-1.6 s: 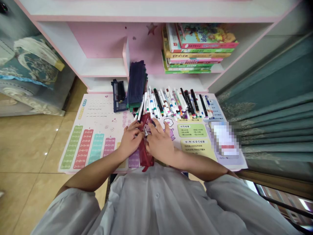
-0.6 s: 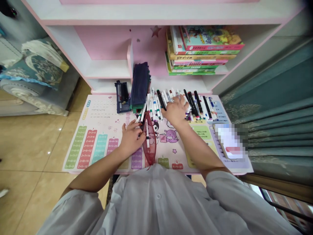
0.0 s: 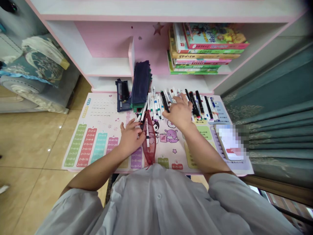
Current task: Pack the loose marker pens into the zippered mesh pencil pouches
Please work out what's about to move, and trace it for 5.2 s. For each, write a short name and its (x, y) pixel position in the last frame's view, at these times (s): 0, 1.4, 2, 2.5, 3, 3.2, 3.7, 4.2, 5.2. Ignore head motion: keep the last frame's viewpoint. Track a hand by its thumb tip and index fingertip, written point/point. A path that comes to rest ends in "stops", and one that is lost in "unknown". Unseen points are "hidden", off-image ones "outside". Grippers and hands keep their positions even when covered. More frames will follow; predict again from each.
black marker with green end: (165, 102) (149, 127) (151, 135) stops
white marker with pink cap: hidden hidden hidden (179, 101) (153, 132) (154, 133) (149, 127) (150, 127) (152, 132)
right hand: (166, 112)/(168, 112) (149, 139)/(149, 136) (176, 103)/(181, 103) (175, 107)/(177, 109) (160, 143)/(161, 146) (159, 145)/(158, 144) (150, 139)/(150, 135) (152, 132)/(155, 132) (183, 101)/(185, 102)

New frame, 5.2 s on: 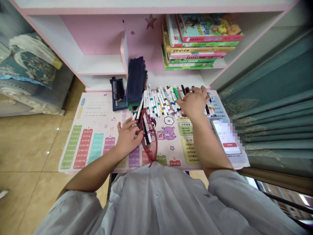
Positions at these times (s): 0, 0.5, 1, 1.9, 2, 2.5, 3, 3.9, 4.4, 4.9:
white marker with blue cap: hidden hidden hidden hidden hidden (169, 101) (159, 119) (149, 131) stops
right hand: (179, 97)/(181, 99) (158, 133)/(159, 136) (146, 134)/(147, 132) (171, 101)/(176, 104) (171, 102)/(176, 104) (172, 104)/(177, 104) (165, 129)/(166, 131) (152, 123)/(154, 123) (168, 103)/(171, 103) (171, 104)/(172, 104)

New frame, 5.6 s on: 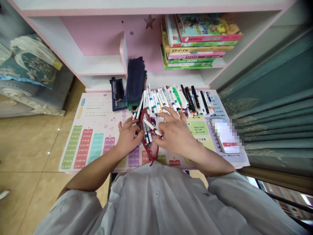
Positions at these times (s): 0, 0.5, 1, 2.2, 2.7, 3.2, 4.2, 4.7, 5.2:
white marker with brown cap: (152, 127) (146, 125) (147, 127) (147, 127) (147, 127) hidden hidden hidden hidden
white marker with purple cap: hidden hidden hidden (163, 99) (165, 100) (155, 127) (149, 127) stops
right hand: (160, 134)/(161, 136) (149, 136)/(150, 133) (161, 110)/(163, 109) (165, 107)/(169, 102) (168, 107)/(170, 108) (163, 137)/(166, 140) (156, 113)/(158, 114) (153, 105)/(157, 104) (154, 108)/(158, 104)

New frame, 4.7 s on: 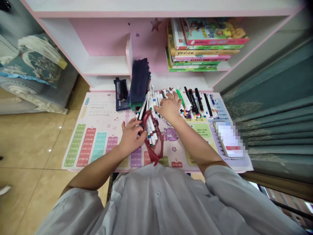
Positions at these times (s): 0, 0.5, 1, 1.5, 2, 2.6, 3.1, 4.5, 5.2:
white marker with green cap: (157, 100) (157, 100) (159, 100) (159, 125) (148, 128) (152, 129) (152, 129) hidden hidden
white marker with orange cap: hidden hidden hidden hidden hidden (167, 99) (168, 100) (150, 127) (152, 127)
right hand: (156, 106)/(160, 105) (157, 109)/(161, 105) (161, 107)/(163, 105) (163, 134)/(167, 137) (150, 135)/(150, 133) (166, 110)/(168, 110) (167, 112)/(169, 112) (149, 135)/(151, 134) (158, 106)/(162, 103)

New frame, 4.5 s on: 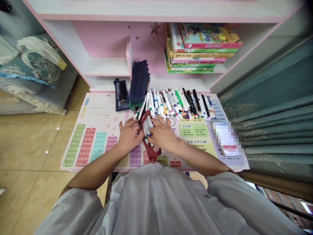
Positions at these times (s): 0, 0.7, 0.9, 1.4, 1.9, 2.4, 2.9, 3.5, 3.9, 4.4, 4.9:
red mesh pencil pouch: (150, 138) (151, 136) (151, 136) (151, 137) (151, 137) (150, 137) (149, 137) (149, 136) (138, 140) (146, 132) (147, 127)
white marker with light blue cap: hidden (159, 99) (159, 99) (159, 99) (159, 125) (152, 130) (151, 129) (150, 129) hidden hidden hidden
left hand: (141, 131)/(141, 134) (141, 131)/(141, 135) (141, 131)/(141, 134) (141, 131)/(141, 135) (141, 131)/(141, 134) (140, 131)/(141, 133) (138, 131)/(141, 131) (136, 130)/(140, 130) (133, 128)/(136, 130) (141, 137)/(137, 132) (133, 128)/(133, 127)
right hand: (149, 135)/(151, 134) (157, 107)/(161, 104) (157, 106)/(161, 103) (160, 106)/(162, 104) (168, 137)/(172, 141) (157, 140)/(159, 142) (152, 137)/(155, 138) (150, 114)/(145, 114) (153, 122)/(153, 122) (165, 123)/(167, 126) (163, 126)/(165, 127)

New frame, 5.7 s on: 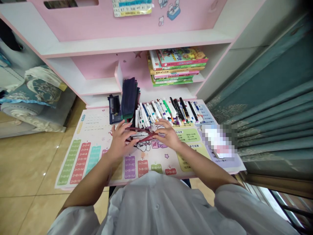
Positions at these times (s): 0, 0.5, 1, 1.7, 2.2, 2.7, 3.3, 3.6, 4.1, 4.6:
red mesh pencil pouch: (140, 136) (132, 136) (132, 136) (132, 138) (132, 138) (133, 138) (135, 138) (136, 138) stops
left hand: (137, 137)/(136, 134) (154, 132)/(152, 134) (151, 133)/(152, 134) (148, 133)/(149, 136) (148, 134)/(148, 136) (147, 134)/(147, 137) (145, 133)/(146, 136) (144, 133)/(145, 136) stops

